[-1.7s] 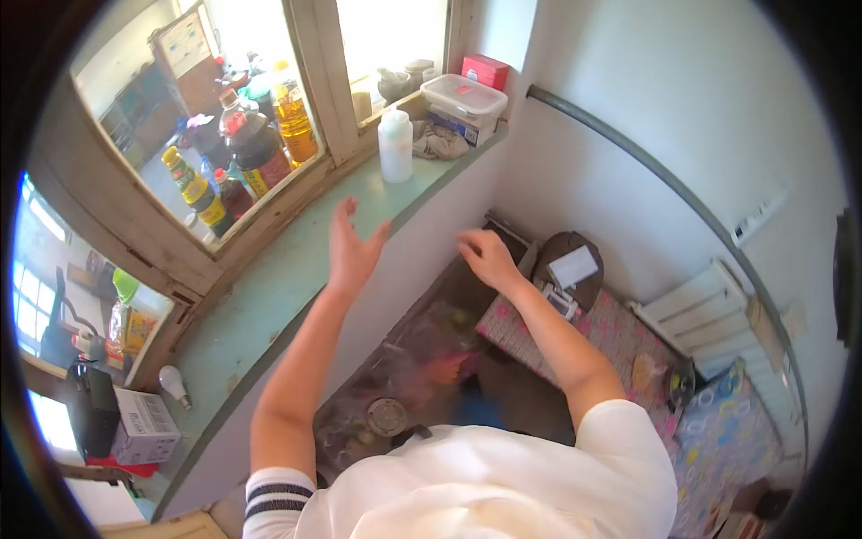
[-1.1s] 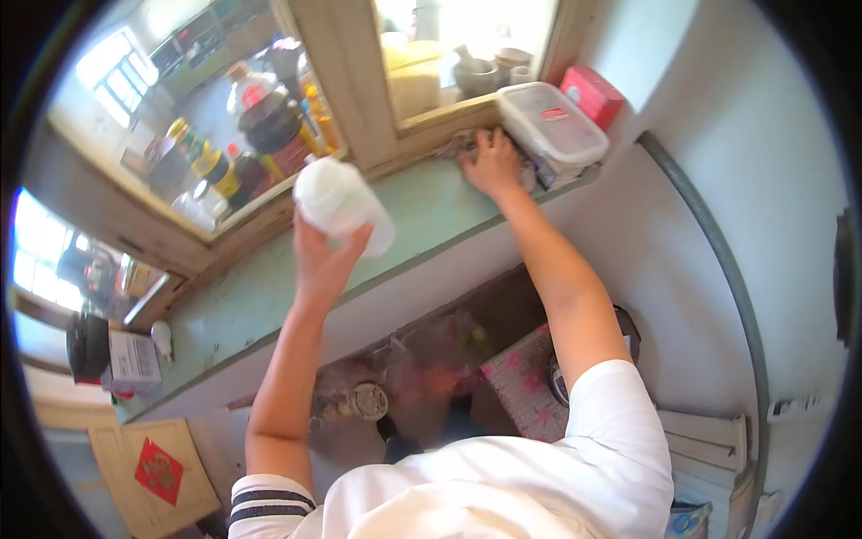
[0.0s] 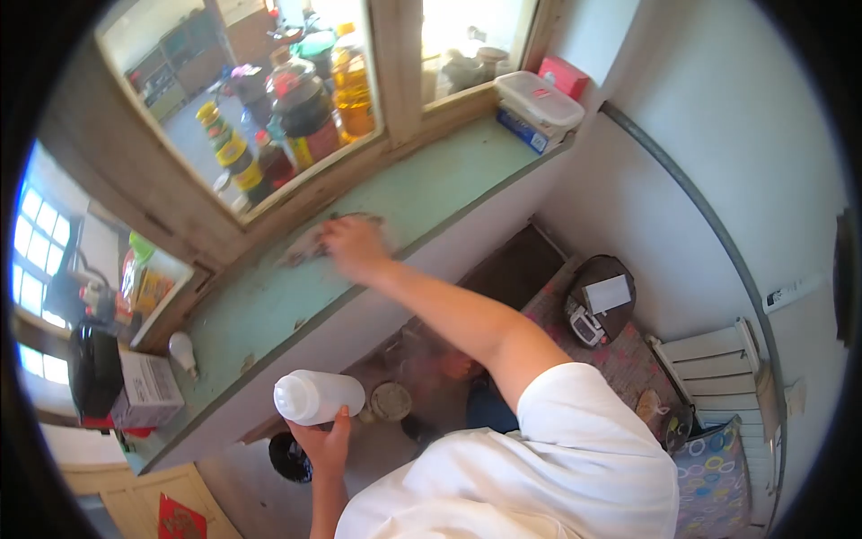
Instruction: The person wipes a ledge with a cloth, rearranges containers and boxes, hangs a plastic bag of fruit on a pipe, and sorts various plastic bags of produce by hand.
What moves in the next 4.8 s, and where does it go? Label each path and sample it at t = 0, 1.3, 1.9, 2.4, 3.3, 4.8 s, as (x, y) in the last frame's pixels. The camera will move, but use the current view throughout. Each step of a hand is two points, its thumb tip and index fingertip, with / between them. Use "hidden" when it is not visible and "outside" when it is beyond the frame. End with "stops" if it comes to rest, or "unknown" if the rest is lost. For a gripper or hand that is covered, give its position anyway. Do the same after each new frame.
white plastic squeeze bottle: (319, 396) (370, 193) stops
gray striped cloth: (330, 237) hidden (445, 169) stops
clear lidded food container: (539, 104) (488, 168) (484, 213) (493, 222) (490, 262) (344, 348)
blue and white phone box: (527, 132) (527, 132) (528, 118) (545, 137) (492, 210) (376, 338)
red rectangular tin: (563, 78) (563, 78) (563, 78) (563, 78) (559, 91) (422, 321)
left hand: (343, 409)/(291, 385) (506, 190)/(491, 187) (494, 222)/(482, 218) (509, 227)/(494, 222) (503, 239)/(487, 229) (338, 378)/(311, 369)
right hand: (335, 251)/(326, 240) (538, 198)/(515, 204) (538, 136)/(562, 115) (574, 148)/(578, 132) (552, 102)/(574, 91) (453, 285)/(417, 297)

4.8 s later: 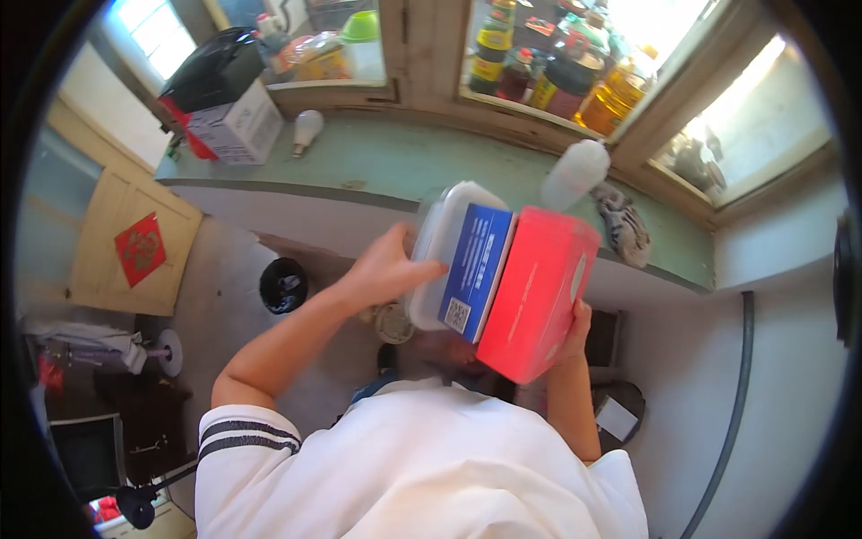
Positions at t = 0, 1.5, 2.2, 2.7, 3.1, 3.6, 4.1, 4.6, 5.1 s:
gray striped cloth: (624, 224) (624, 224) (713, 261) (699, 308) (693, 246) (645, 218) (627, 202) (634, 215) (634, 215)
clear lidded food container: (439, 253) (404, 182) stops
blue and white phone box: (477, 271) (433, 144) stops
red rectangular tin: (539, 294) (438, 118) (438, 118) (438, 118) (438, 118) (438, 118) (438, 118) (439, 119) (469, 207)
left hand: (434, 268)/(413, 240) (325, 126)/(339, 93) (584, 327)/(586, 324) (586, 335)/(589, 331) (536, 328)/(537, 322) (468, 324)/(467, 318) (358, 117)/(361, 117) (420, 102)/(418, 124) (443, 273)/(432, 178)
right hand: (581, 294)/(546, 275) (590, 224)/(593, 211) (708, 240)/(709, 238) (719, 296)/(718, 296) (665, 226)/(668, 220) (647, 211)/(656, 209) (624, 214)/(643, 203) (485, 158)/(492, 143) (527, 269)/(586, 167)

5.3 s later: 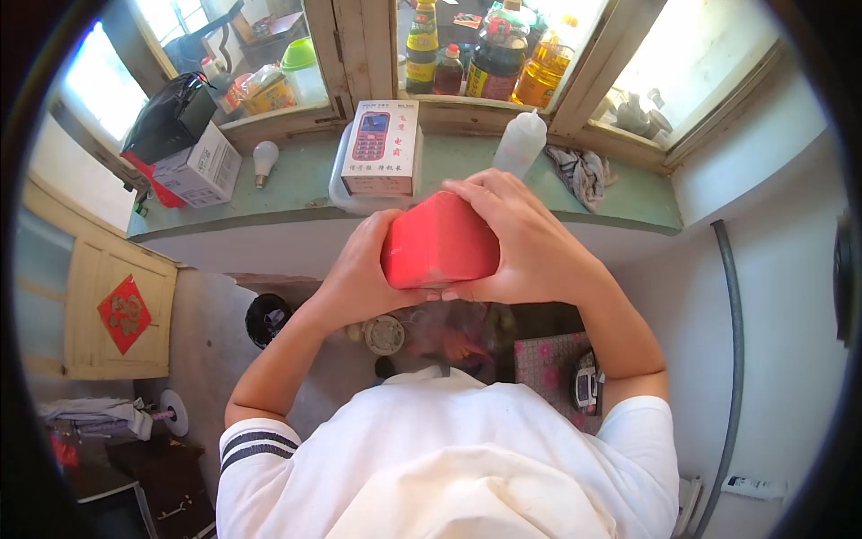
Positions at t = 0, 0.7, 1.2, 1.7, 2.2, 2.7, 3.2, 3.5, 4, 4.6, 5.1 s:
gray striped cloth: (582, 175) (582, 175) (582, 175) (583, 165) (607, 224) (639, 306) (621, 335) (620, 330) (622, 327) (552, 294) (569, 289)
blue and white phone box: (381, 146) (381, 146) (381, 146) (381, 146) (381, 146) (381, 146) (381, 146) (381, 146) (381, 146) (381, 146) (446, 140)
red rectangular tin: (440, 241) (452, 261) (497, 248) (534, 251) (581, 262) (675, 195) (681, 172) stops
left hand: (432, 294)/(409, 214) (432, 310)/(409, 238) (500, 284)/(467, 235) (529, 280)/(502, 234) (574, 282)/(572, 238) (680, 209)/(669, 176) (681, 200)/(669, 169) (686, 209)/(673, 176) (682, 254)/(684, 238) (426, 179)/(339, 153) (468, 199)/(416, 135)
right hand: (462, 288)/(457, 187) (467, 291)/(468, 209) (571, 163)/(562, 154) (577, 170)/(590, 159) (613, 220)/(616, 216) (650, 299)/(643, 299) (633, 329)/(626, 329) (630, 326)/(624, 327) (643, 320)/(630, 312) (569, 272)/(553, 273) (592, 266)/(569, 257)

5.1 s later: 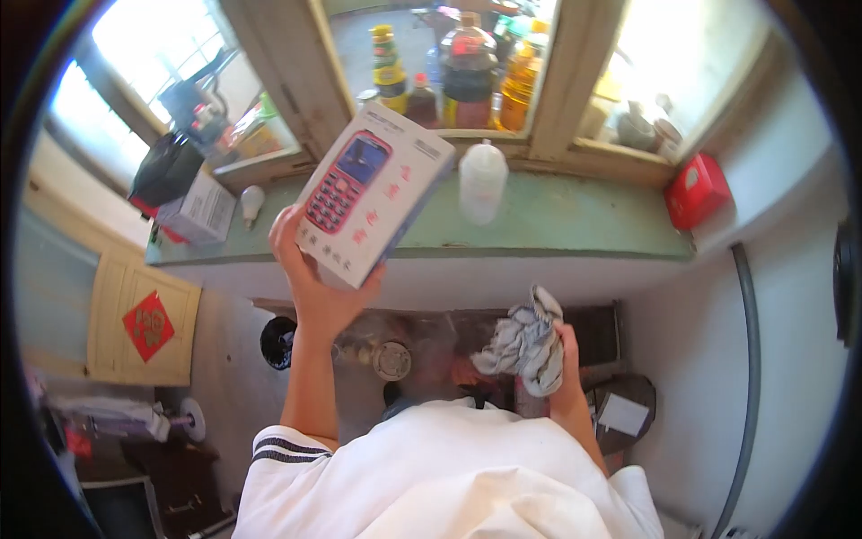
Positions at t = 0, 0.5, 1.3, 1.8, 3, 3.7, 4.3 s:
gray striped cloth: (525, 344) (653, 279) (646, 366) (670, 228) (670, 228) (627, 214) (530, 224)
clear lidded food container: (349, 230) (349, 230) (349, 230) (349, 230) (349, 230) (349, 230) (343, 212)
blue and white phone box: (373, 193) (608, 280) (741, 147) (711, 141) (734, 152) stops
left hand: (378, 260)/(306, 208) (594, 334)/(629, 272) (746, 157)/(737, 148) (726, 176)/(705, 121) (666, 242)/(661, 225) (458, 330)/(446, 314) (325, 238)/(347, 249)
right hand: (554, 318)/(528, 307) (650, 292)/(669, 286) (666, 358)/(658, 355) (694, 207)/(694, 200) (729, 190)/(751, 202) (625, 199)/(635, 196) (513, 199)/(522, 191)

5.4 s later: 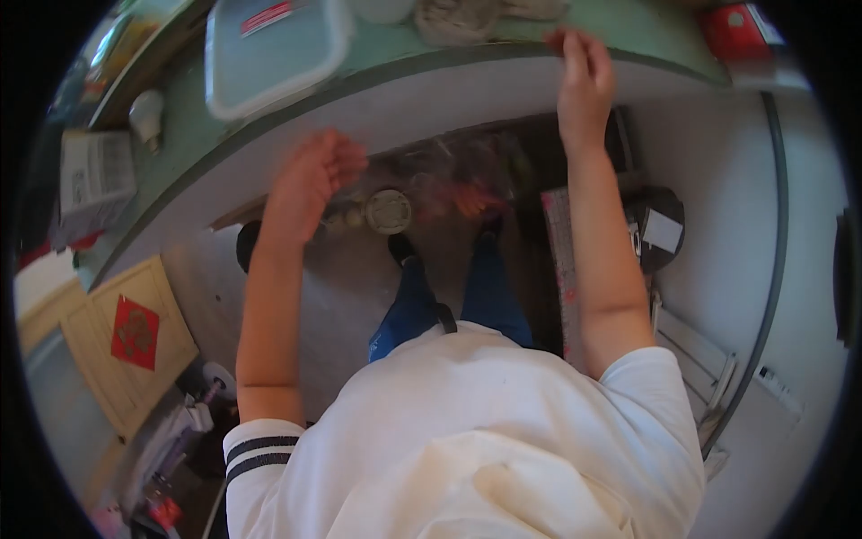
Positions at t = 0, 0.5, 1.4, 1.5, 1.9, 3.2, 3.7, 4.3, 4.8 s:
clear plastic bag of green fruit: (505, 159) (505, 159) (532, 153) (532, 151) (530, 167) (505, 236) (574, 283) (564, 328) (594, 292)
left hand: (324, 136)/(344, 140) (490, 209)/(488, 210) (530, 160)/(527, 160) (530, 166)/(529, 165) (537, 209)/(534, 207) (398, 282)/(381, 280) (579, 269)/(593, 249) (677, 305)/(672, 328) (667, 290)/(652, 302)
right hand: (568, 34)/(552, 34) (495, 250)/(492, 252) (497, 256)/(496, 253) (498, 255)/(496, 252) (537, 204)/(533, 202) (559, 263)/(554, 270) (662, 344)/(664, 343) (668, 277)/(715, 246) (681, 277)/(662, 276)

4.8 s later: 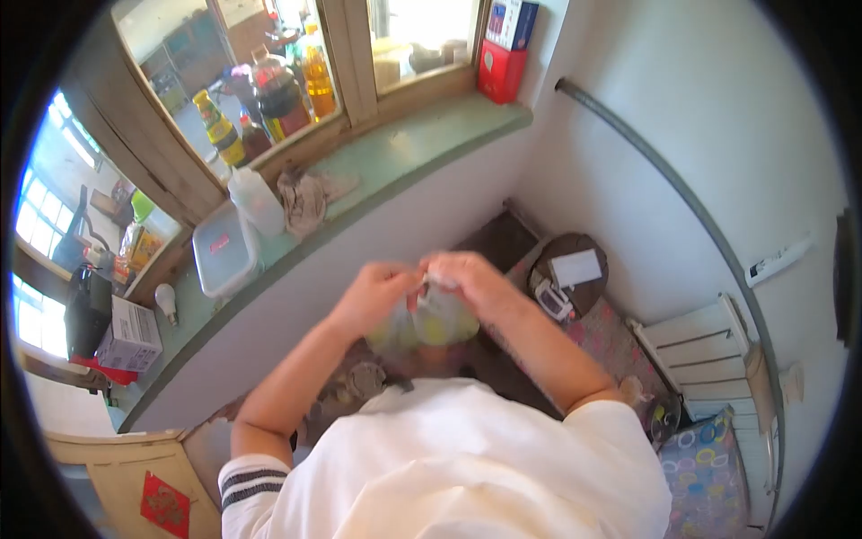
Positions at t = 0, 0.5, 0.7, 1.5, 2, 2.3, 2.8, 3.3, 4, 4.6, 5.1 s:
clear plastic bag of green fruit: (423, 323) (393, 307) (416, 313) (520, 244) (581, 164) (589, 161) (586, 177) (590, 181) (593, 167) (601, 162) (583, 166)
left hand: (416, 279)/(419, 294) (332, 267)/(334, 254) (346, 282)/(347, 279) (442, 185)/(448, 182) (563, 131)/(572, 155) (573, 172)/(568, 166) (593, 160)/(594, 168) (591, 166)/(591, 169) (594, 149)/(595, 152) (584, 119)/(585, 132) (597, 114)/(596, 127)
right hand: (436, 267)/(425, 277) (491, 273)/(470, 278) (441, 275)/(426, 282) (578, 198)/(572, 217) (602, 138)/(597, 128) (611, 129)/(610, 121) (605, 160)/(600, 149) (602, 178)/(596, 171) (619, 174)/(607, 170) (620, 155)/(612, 154) (593, 158)/(590, 155)

